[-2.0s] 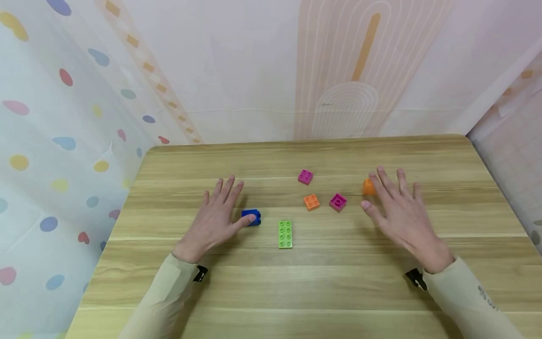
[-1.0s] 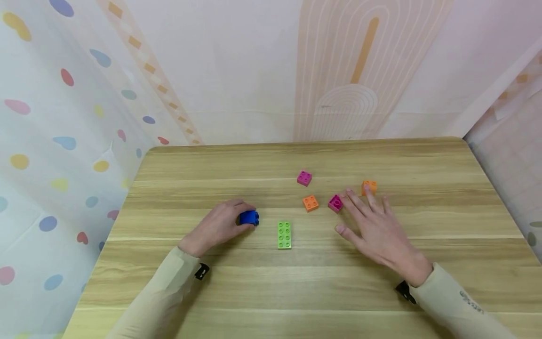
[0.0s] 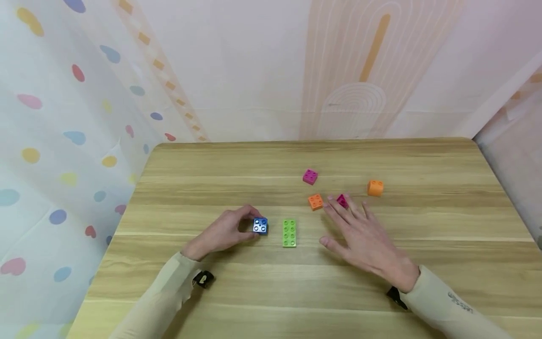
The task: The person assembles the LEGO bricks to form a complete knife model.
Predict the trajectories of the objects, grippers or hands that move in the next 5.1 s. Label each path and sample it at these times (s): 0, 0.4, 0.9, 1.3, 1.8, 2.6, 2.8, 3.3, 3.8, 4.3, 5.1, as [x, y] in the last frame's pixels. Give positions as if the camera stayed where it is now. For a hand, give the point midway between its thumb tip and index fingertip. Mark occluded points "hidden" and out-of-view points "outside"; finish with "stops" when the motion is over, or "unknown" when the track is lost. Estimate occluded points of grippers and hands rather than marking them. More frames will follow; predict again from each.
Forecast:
blue square brick: [260, 226] [260, 227] [259, 227] [260, 227] [269, 228] [296, 235] [298, 235] [298, 238] stops
long lime green brick: [290, 233] [290, 233] [289, 235] [301, 240] [328, 243] [337, 237] [339, 234] [322, 227] [302, 230] stops
left hand: [248, 227] [248, 228] [247, 229] [249, 229] [256, 229] [283, 235] [285, 235] [281, 231] [273, 229] [282, 233] [282, 236]
right hand: [309, 221] [287, 230] [271, 237] [285, 239] [311, 242] [327, 239] [329, 235] [313, 229] [293, 233] stops

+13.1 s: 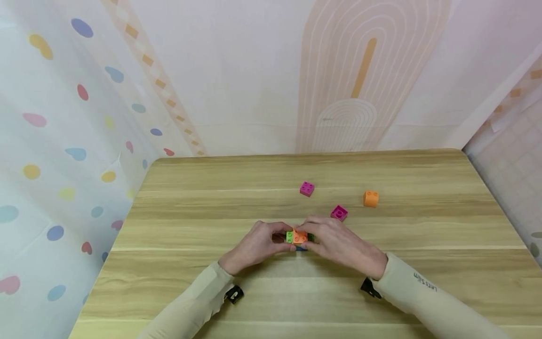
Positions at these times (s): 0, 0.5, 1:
right hand: [286, 238] [286, 235] [297, 205]

